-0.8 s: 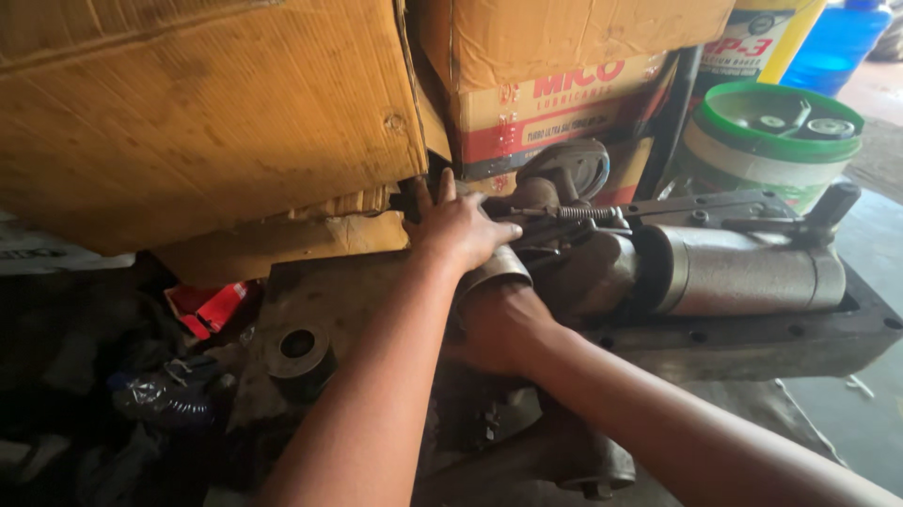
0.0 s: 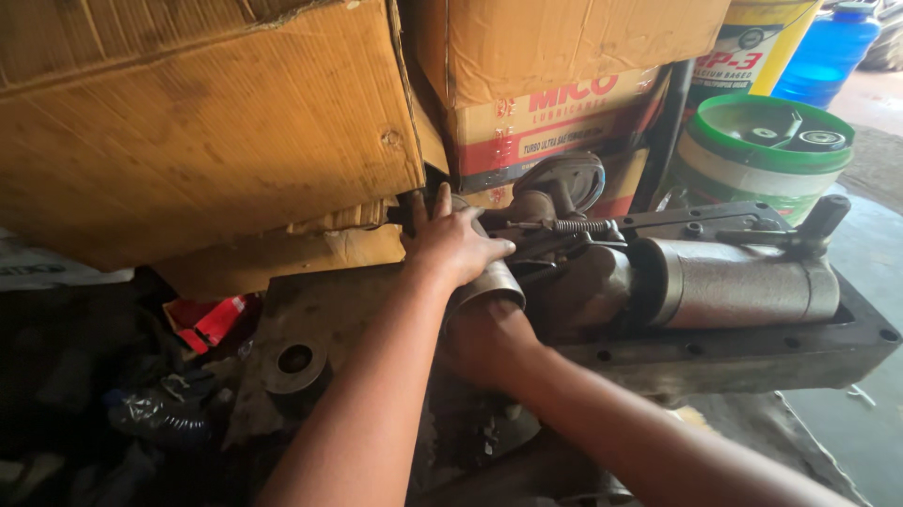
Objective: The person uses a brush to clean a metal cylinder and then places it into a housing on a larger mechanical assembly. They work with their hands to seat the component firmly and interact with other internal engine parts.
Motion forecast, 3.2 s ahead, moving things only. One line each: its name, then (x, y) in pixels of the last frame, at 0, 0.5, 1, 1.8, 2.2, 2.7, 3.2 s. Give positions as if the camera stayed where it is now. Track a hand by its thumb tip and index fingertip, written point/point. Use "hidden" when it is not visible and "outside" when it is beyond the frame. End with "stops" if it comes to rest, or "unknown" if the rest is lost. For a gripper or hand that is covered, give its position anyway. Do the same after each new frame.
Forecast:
left hand: (514, 254)/(479, 206) (501, 237)/(469, 196) (508, 244)/(487, 215) stops
right hand: (442, 350)/(450, 337) (455, 296)/(455, 306) (460, 418)/(473, 321) (470, 427)/(478, 335) (462, 435)/(469, 333) (450, 387)/(485, 364) (430, 381)/(450, 334)

